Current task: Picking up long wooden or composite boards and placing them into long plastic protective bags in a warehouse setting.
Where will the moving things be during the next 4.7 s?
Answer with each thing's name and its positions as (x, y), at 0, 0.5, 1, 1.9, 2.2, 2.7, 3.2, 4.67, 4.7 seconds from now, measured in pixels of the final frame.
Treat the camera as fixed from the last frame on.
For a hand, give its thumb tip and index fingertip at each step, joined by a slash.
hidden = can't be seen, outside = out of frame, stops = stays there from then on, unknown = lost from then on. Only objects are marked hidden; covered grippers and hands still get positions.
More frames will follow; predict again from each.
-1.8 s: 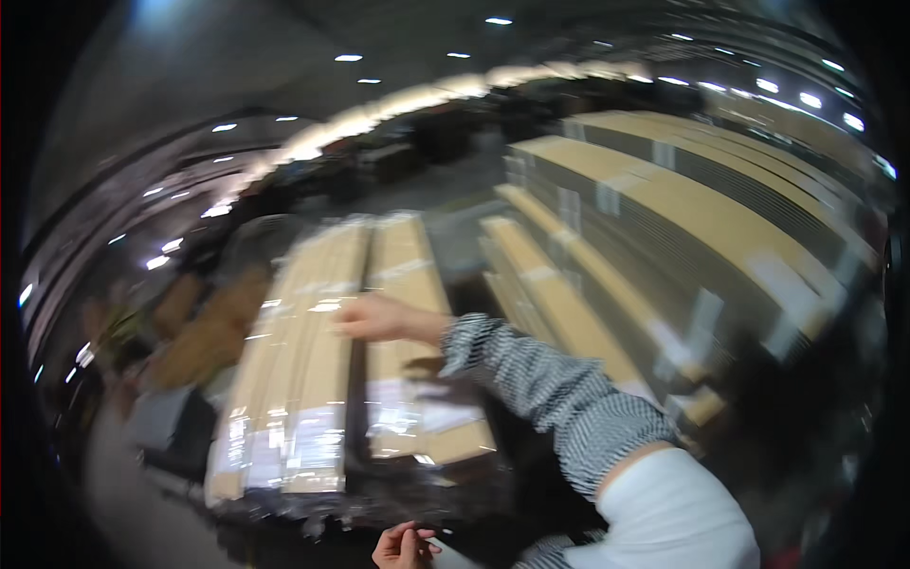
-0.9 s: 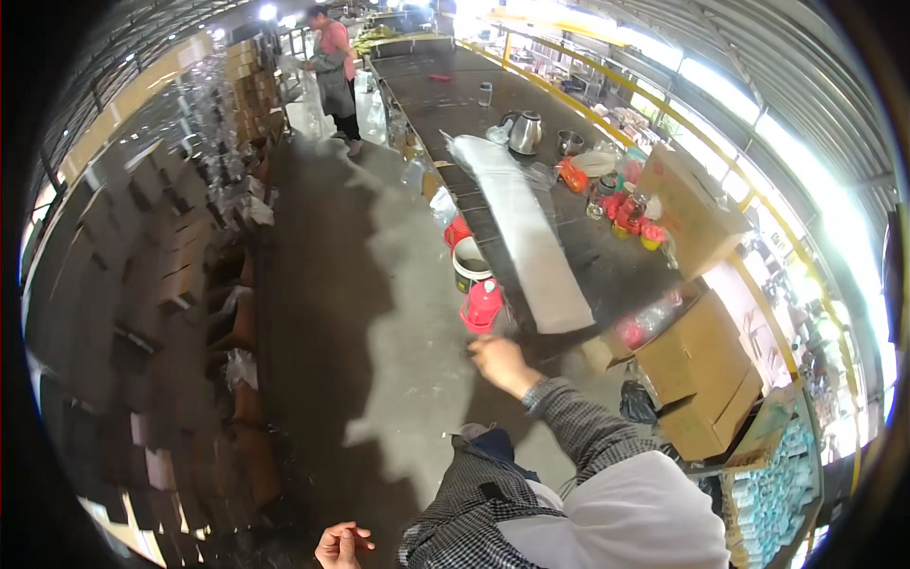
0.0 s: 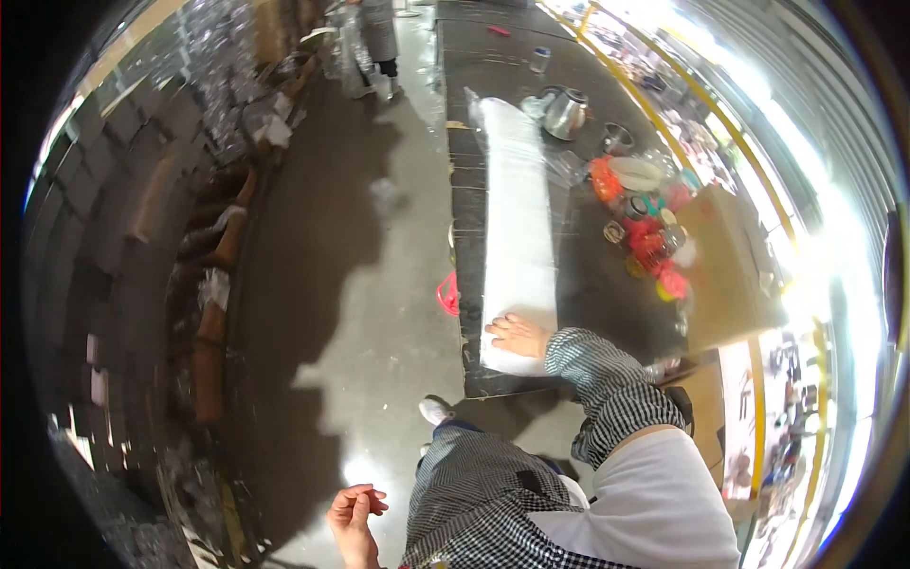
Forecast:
bunch of clear plastic bags: (518, 228) (513, 232) (515, 233) (545, 83) (373, 220) (260, 504) (229, 531) (184, 501) (183, 500)
left hand: (367, 497)/(372, 489) (436, 465)/(441, 456) (484, 450)/(486, 440) (435, 444)/(425, 435) (318, 483)/(265, 446) outside/(198, 568) unknown
right hand: (505, 346)/(496, 341) (513, 344)/(505, 342) (516, 344)/(511, 345) (603, 74)/(601, 53) (272, 477)/(238, 479) (185, 567)/(179, 562) (182, 551)/(183, 546) unknown

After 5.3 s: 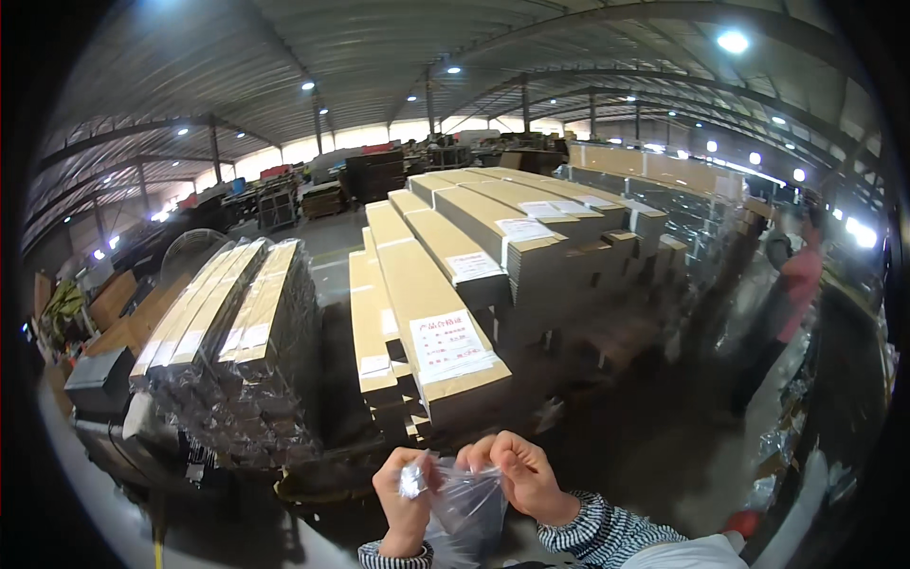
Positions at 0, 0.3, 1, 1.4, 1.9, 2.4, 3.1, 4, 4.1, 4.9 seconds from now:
bunch of clear plastic bags: (461, 512) (464, 493) (442, 498) (449, 475) (421, 491) (455, 533) hidden (246, 538) (252, 529) (185, 423)
long strapped bundle of boards: (417, 289) (417, 289) (417, 289) (411, 273) (412, 300) (418, 311) (468, 488) (339, 348) (317, 311) (282, 317)
long clear plastic bag: hidden hidden hidden (458, 447) (460, 455) (485, 504) (471, 523) (339, 348) (316, 311) (281, 317)
left hand: (425, 454)/(430, 465) (403, 446)/(417, 458) (390, 457)/(405, 443) (409, 376)/(407, 385) (399, 390)/(397, 386) (431, 445)/(438, 466) (432, 532)/(418, 509) (202, 477)/(207, 463) (213, 478)/(219, 471) (187, 409)/(163, 400)
right hand: (504, 455)/(494, 464) (508, 439)/(493, 457) (502, 429)/(502, 416) (501, 350)/(502, 351) (495, 352)/(491, 353) (500, 426)/(498, 437) (476, 508)/(469, 501) (361, 517)/(363, 487) (336, 465)/(343, 437) (265, 276)/(272, 287)

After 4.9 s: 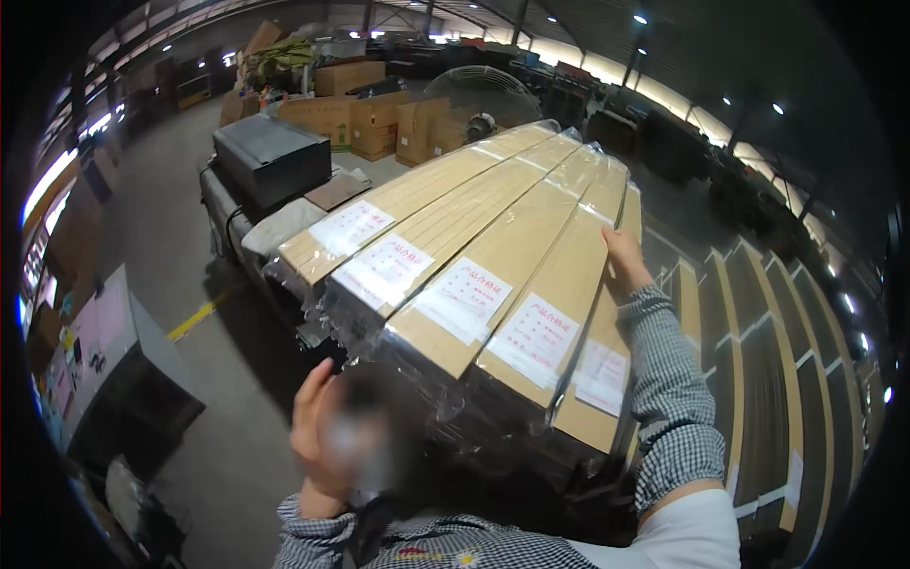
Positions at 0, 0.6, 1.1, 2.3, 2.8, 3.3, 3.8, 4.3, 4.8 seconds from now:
bunch of clear plastic bags: (367, 462) (268, 309) hidden (439, 521) outside outside outside hidden hidden
long strapped bundle of boards: (566, 270) (570, 241) (567, 235) (591, 268) stops
long strapped bundle of boards: (761, 341) (761, 341) (761, 341) (761, 341) (753, 372) (751, 460) (757, 532) (762, 563) (762, 563)
long clear plastic bag: (566, 270) (568, 235) (567, 234) (591, 268) stops
left hand: (383, 421)/(337, 378) (239, 201)/(263, 208) (334, 204)/(359, 216) (412, 467)/(414, 446) (584, 556)/(596, 524) outside outside unknown
right hand: (604, 225)/(597, 240) (630, 296)/(608, 292) (617, 312)/(620, 312) (774, 502)/(808, 486) (761, 492)/(788, 473) outside unknown

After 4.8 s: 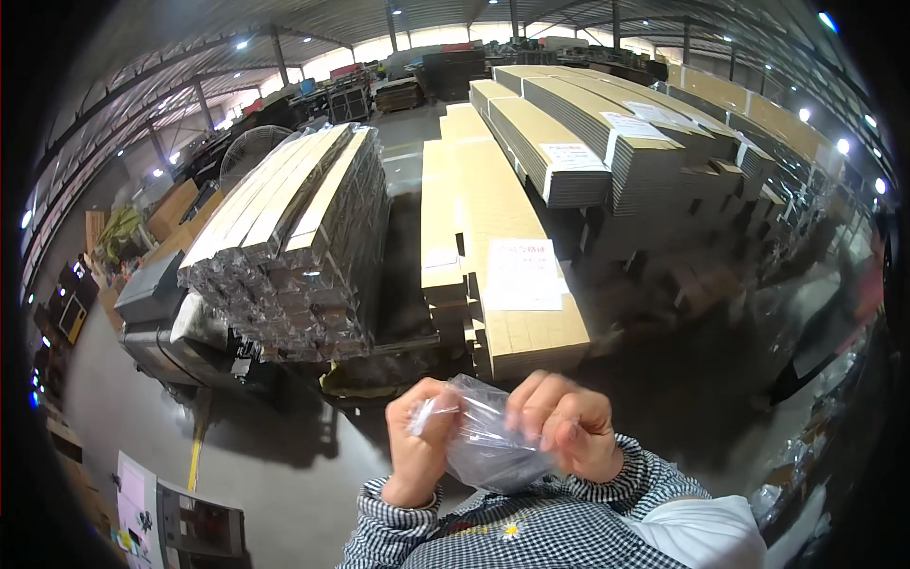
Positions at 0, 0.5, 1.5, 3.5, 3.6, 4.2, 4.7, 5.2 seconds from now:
bunch of clear plastic bags: (486, 438) (481, 447) (444, 467) (396, 482) (392, 483) (217, 472) (261, 386) (257, 337)
long strapped bundle of boards: (498, 211) (498, 211) (493, 232) (472, 441) (464, 443) (398, 377) (341, 194) (320, 175)
long clear plastic bag: hidden hidden (547, 436) (470, 451) (464, 447) (354, 378) (340, 194) (320, 175)
left hand: (451, 395)/(461, 404) (456, 413)/(468, 399) (486, 353)/(484, 356) (437, 452)/(432, 415) (434, 450)/(426, 413) (142, 375)/(149, 333) (222, 362)/(226, 356) (241, 330)/(238, 324)
right hand: (566, 435)/(550, 449) (583, 411)/(580, 416) (582, 310)/(580, 319) (498, 427)/(497, 417) (495, 421)/(497, 413) (421, 485)/(422, 448) (339, 171)/(348, 163) (337, 188)/(337, 187)

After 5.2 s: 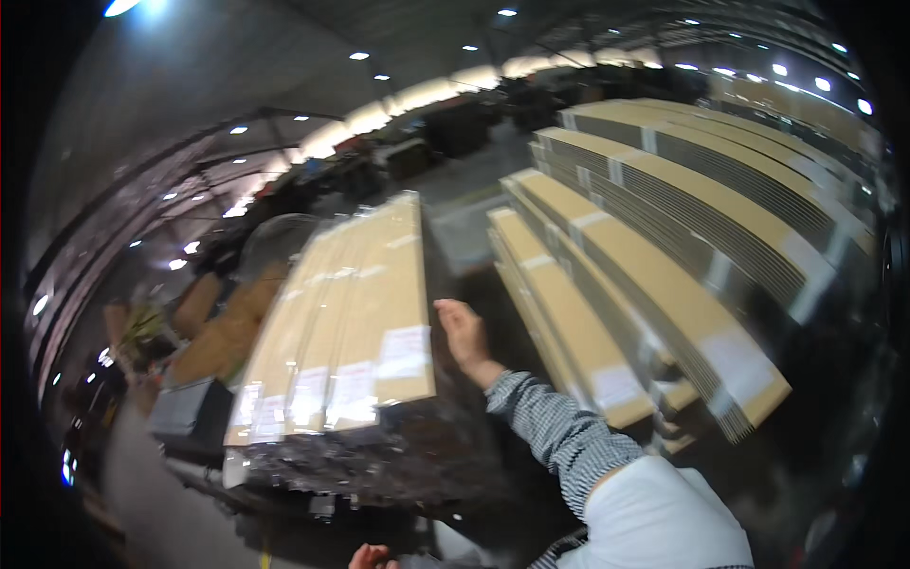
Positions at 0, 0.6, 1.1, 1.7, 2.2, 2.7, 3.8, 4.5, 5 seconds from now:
bunch of clear plastic bags: (412, 562) outside outside hidden (754, 541) (723, 551) hidden hidden hidden
long strapped bundle of boards: (640, 277) (670, 300) (705, 349) (705, 349) (711, 342) (680, 335) (659, 499) (648, 552) outside
long clear plastic bag: hidden hidden hidden hidden (759, 518) (731, 511) (675, 527) (653, 549) outside
left hand: (386, 561)/(372, 545) outside outside outside (751, 516)/(748, 516) (711, 468)/(710, 466) (649, 554)/(642, 537) outside outside
right hand: (447, 311)/(443, 307) (744, 428)/(763, 387) outside unknown

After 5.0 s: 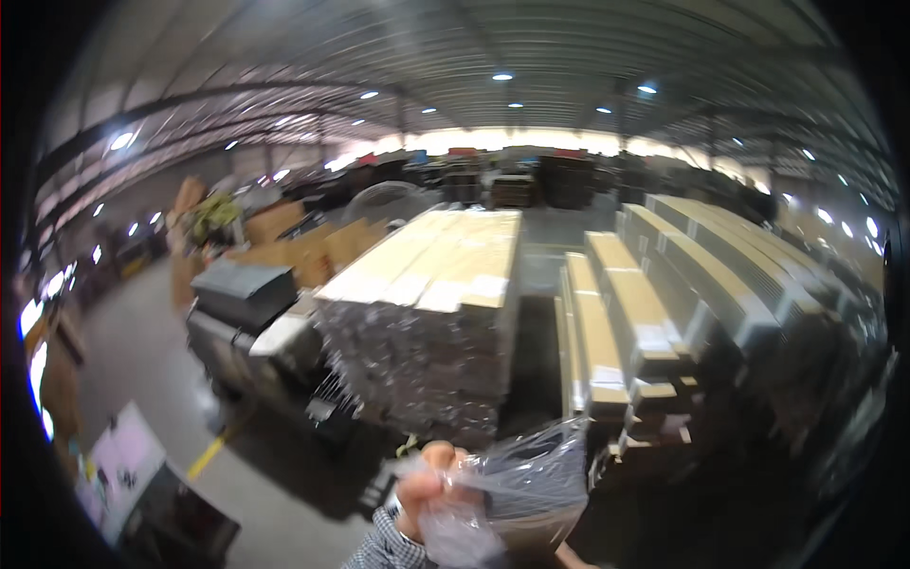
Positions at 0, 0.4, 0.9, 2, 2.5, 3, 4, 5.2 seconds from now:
bunch of clear plastic bags: (452, 533) (378, 517) (314, 366) (454, 479) (585, 468) (662, 482) (643, 468) (627, 498)
long strapped bundle of boards: (526, 505) (494, 287) (372, 270) (366, 240) stops
long strapped bundle of boards: (626, 292) (626, 292) (626, 292) (621, 299) (660, 341) (686, 336) (664, 339) (664, 355)
long clear plastic bag: (519, 491) (494, 287) (372, 270) (366, 240) stops
left hand: (411, 477)/(439, 482) (349, 479)/(349, 470) (279, 351)/(293, 361) (437, 431)/(440, 410) (565, 408)/(562, 389) (642, 455)/(629, 459) (632, 443)/(633, 444) (624, 459)/(620, 463)
right hand: (526, 543)/(542, 515) (475, 352)/(480, 329) (384, 224)/(386, 230) (630, 367)/(652, 343) (648, 464)/(666, 436) (709, 461)/(703, 467) (673, 442)/(668, 443) (682, 462)/(685, 460)

